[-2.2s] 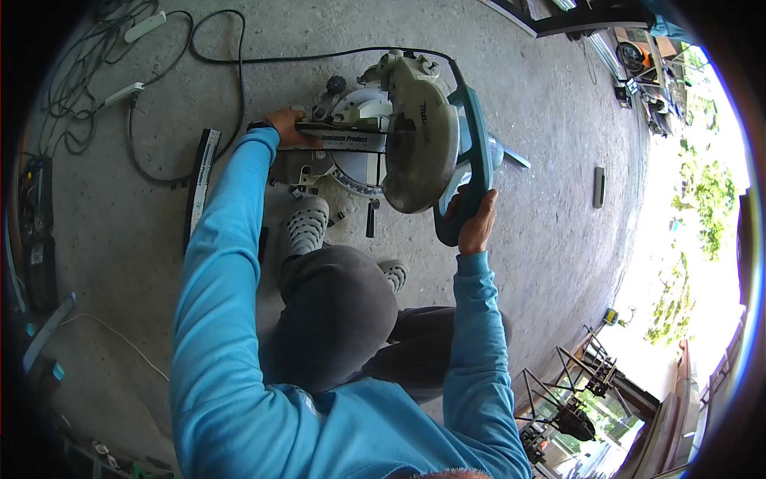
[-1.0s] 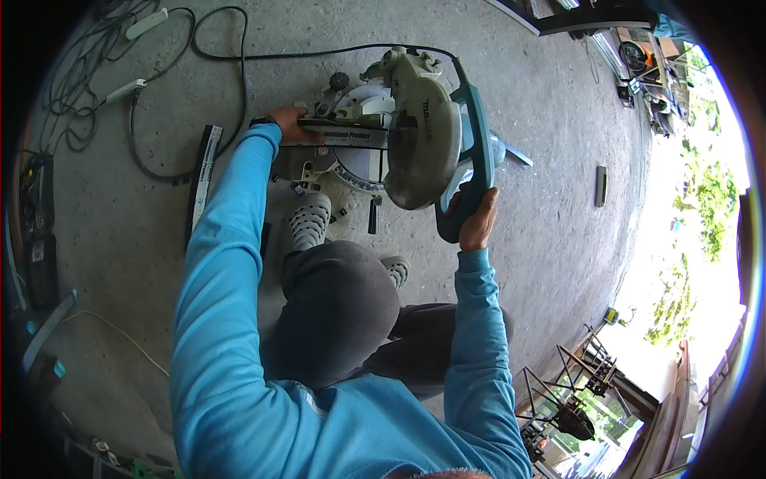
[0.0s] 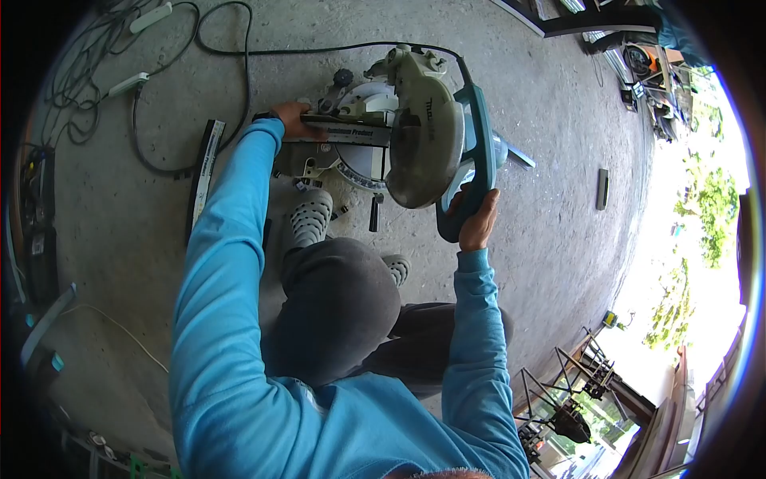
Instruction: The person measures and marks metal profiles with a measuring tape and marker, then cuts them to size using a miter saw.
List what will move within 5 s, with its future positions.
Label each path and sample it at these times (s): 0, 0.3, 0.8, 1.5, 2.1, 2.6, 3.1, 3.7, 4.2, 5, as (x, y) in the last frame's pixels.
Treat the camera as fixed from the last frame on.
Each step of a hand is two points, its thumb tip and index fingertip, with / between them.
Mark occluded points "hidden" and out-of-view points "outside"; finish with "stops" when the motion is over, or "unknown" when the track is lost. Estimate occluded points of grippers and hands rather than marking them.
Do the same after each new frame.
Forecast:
Makita miter saw with teal handle: (421, 129) (421, 129) (420, 129) (421, 128) (420, 128) (420, 128) (420, 129) (451, 134) (452, 179) (461, 163)
black aluminium profile with white label film: (346, 131) (345, 129) (345, 130) (345, 131) (344, 130) (345, 130) (346, 131) (331, 140) (84, 88) (390, 258)
left hand: (321, 139)/(309, 117) (321, 138)/(308, 116) (321, 139)/(309, 116) (322, 138)/(309, 117) (321, 139)/(309, 117) (322, 138)/(307, 117) (322, 138)/(308, 116) (300, 161)/(288, 119) (164, 221)/(122, 95) (405, 250)/(394, 239)

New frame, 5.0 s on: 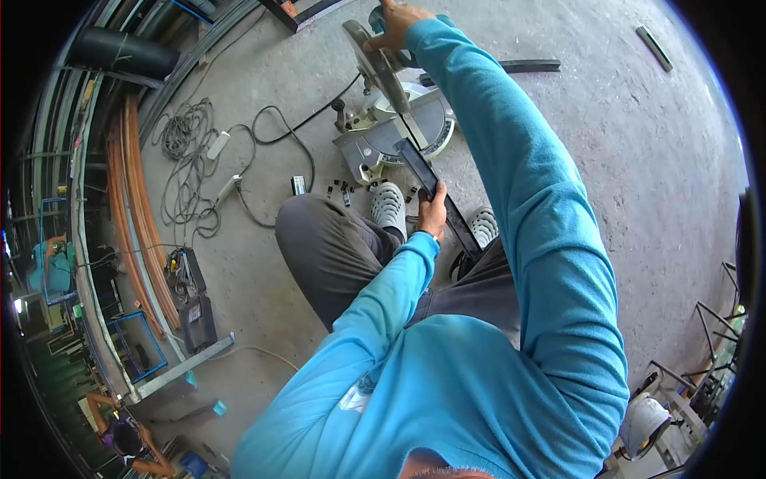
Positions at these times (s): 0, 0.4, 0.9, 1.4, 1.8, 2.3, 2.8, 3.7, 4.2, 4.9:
Makita miter saw with teal handle: (390, 91) (393, 85) (399, 83) (403, 84) (406, 85) (407, 88) (411, 91) (415, 92) stops
black aluminium profile with white label film: (439, 198) (441, 187) (442, 179) stops
left hand: (440, 182)/(438, 183) (438, 169)/(442, 171) (439, 162)/(444, 167) (433, 162)/(438, 168) (436, 159)/(440, 164) stops
right hand: (371, 44)/(384, 5) (368, 40)/(381, 6) (370, 47)/outside (374, 49)/(385, 7) (378, 51)/(388, 10) (374, 58)/(390, 13) (376, 58)/(392, 17) (378, 63)/(394, 22) stops

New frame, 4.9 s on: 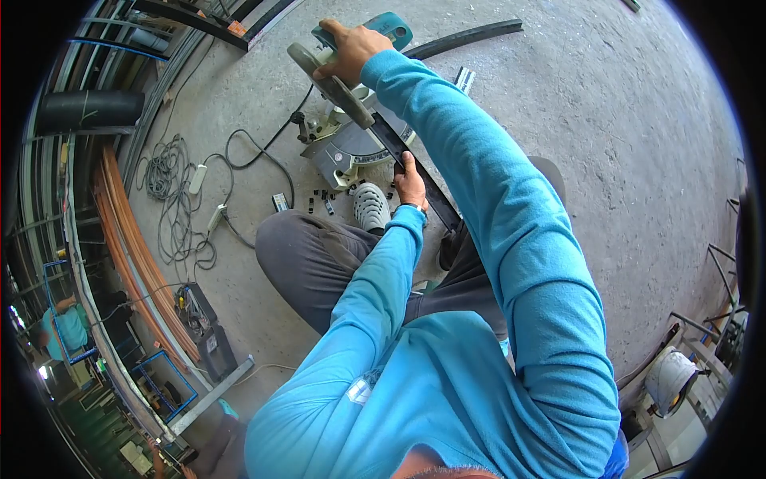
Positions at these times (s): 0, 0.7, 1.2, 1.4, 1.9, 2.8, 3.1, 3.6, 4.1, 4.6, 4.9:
Makita miter saw with teal handle: (351, 99) (353, 100) (352, 100) (349, 96) (346, 97) (336, 88) stops
black aluminium profile with white label film: (414, 169) (414, 168) (413, 170) (413, 170) (400, 181) (370, 236) (351, 255) (367, 275) (363, 258) (349, 270) (340, 262)
left hand: (404, 151)/(408, 153) (402, 150)/(411, 156) (403, 152)/(412, 159) (410, 157)/(417, 161) (402, 164)/(398, 174) (323, 220)/(283, 175) (350, 254)/(326, 190) (317, 266)/(355, 205) (233, 204)/(226, 185) (294, 266)/(293, 260) (294, 258)/(286, 251)
right hand: (316, 74)/(323, 27) (317, 75)/(325, 27) (318, 74)/(325, 26) (306, 64)/(316, 18) (310, 66)/(309, 7) (349, 235)/(333, 190) (350, 254)/(328, 211) (365, 278)/(347, 254) (346, 271)/(312, 228) (340, 272)/(315, 237) (339, 266)/(309, 229)

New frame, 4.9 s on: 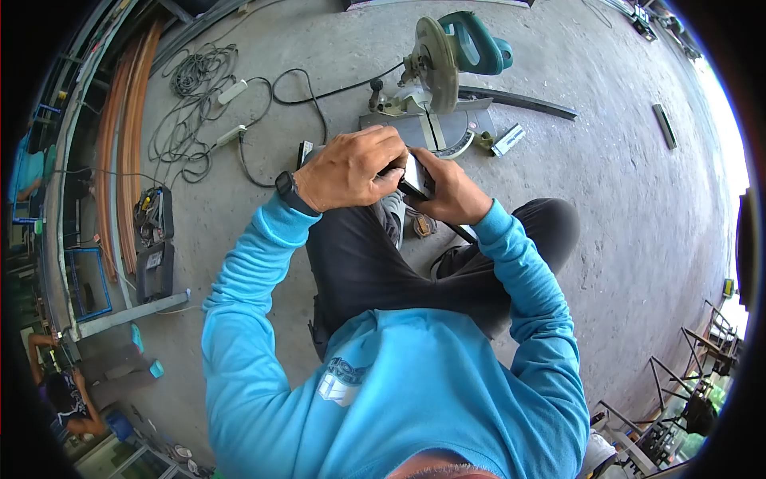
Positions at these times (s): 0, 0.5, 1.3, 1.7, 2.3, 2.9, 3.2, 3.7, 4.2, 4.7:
black aluminium profile with white label film: (429, 196) (415, 189) (456, 167) (497, 164) (454, 185) (378, 177) (397, 194) (424, 207) (444, 209) (446, 212)
short black aluminium profile piece: hidden hidden hidden (344, 217) (326, 199) (291, 166) (323, 154) (356, 203) (355, 190) (346, 205)
left hand: (395, 169)/(395, 158) (405, 196)/(411, 168) (393, 180)/(379, 120) (330, 185)/(322, 186) (350, 217)/(343, 216) (272, 166)/(298, 150) (317, 189)/(313, 151) (336, 209)/(359, 215) (377, 221)/(364, 183) (378, 234)/(362, 181)
right hand: (412, 205)/(406, 159) (415, 203)/(409, 163) (430, 183)/(449, 144) (496, 161)/(522, 121) (536, 312)/(499, 163) (364, 212)/(369, 154) (374, 228)/(378, 172) (395, 230)/(387, 177) (395, 227)/(401, 183) (408, 236)/(399, 188)

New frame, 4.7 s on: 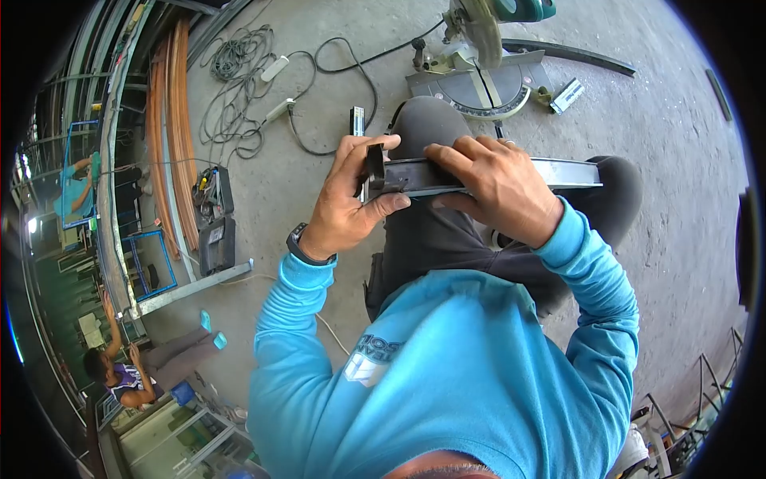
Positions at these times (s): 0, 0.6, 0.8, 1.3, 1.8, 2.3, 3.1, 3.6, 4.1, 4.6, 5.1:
black aluminium profile with white label film: (491, 175) (488, 178) (492, 178) (495, 175) (503, 177) (526, 177) (497, 183) (489, 180) (715, 152) (635, 174) (592, 186)
short black aluminium profile piece: (376, 172) (380, 194) (382, 196) (384, 183) (382, 181) (378, 170) (379, 190) (380, 200) (362, 117) hidden hidden
left hand: (412, 202)/(392, 145) (386, 188)/(366, 156) (385, 190)/(376, 154) (392, 186)/(386, 145) (394, 182)/(387, 143) (406, 185)/(387, 139) (386, 180)/(376, 141) (399, 194)/(380, 153) (372, 115)/(367, 114) (353, 75)/(349, 70) (524, 252)/(540, 200)
right hand: (451, 202)/(436, 150) (460, 194)/(424, 140) (454, 188)/(428, 145) (464, 183)/(430, 139) (461, 180)/(434, 142) (449, 183)/(435, 139) (457, 181)/(424, 142) (454, 186)/(418, 145) (524, 133)/(550, 72) (544, 131)/(555, 108) unknown

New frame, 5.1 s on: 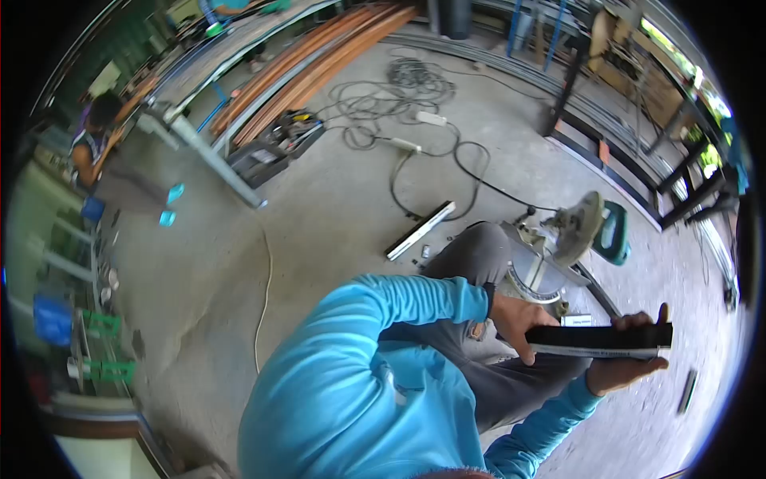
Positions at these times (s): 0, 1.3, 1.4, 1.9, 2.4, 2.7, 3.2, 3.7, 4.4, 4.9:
Makita miter saw with teal handle: (565, 242) (565, 242) (565, 242) (565, 242) (565, 242) (565, 242) (568, 249) (564, 257) stops
black aluminium profile with white label film: (598, 340) (457, 224) (468, 228) (468, 228) (468, 228) (468, 228) (468, 228) hidden hidden hidden
black aluminium profile with white label film: (420, 231) (420, 231) (420, 231) (468, 219) (506, 247) (503, 243) (514, 244) stops
left hand: (528, 364)/(553, 344) (433, 260)/(429, 246) (439, 243)/(430, 230) (456, 231)/(453, 214) (492, 248)/(498, 232) (492, 243)/(492, 222) (503, 240)/(500, 224) (509, 242)/(503, 226) (509, 241)/(506, 225) unknown
right hand: (667, 368)/(661, 304) (613, 309)/(617, 305) (621, 316)/(626, 311) (662, 255)/(662, 247) (617, 218)/(631, 225) (613, 210)/(620, 221) (623, 230)/(606, 243) (611, 261)/(589, 266) (605, 266)/(584, 273) (603, 269)/(582, 276)

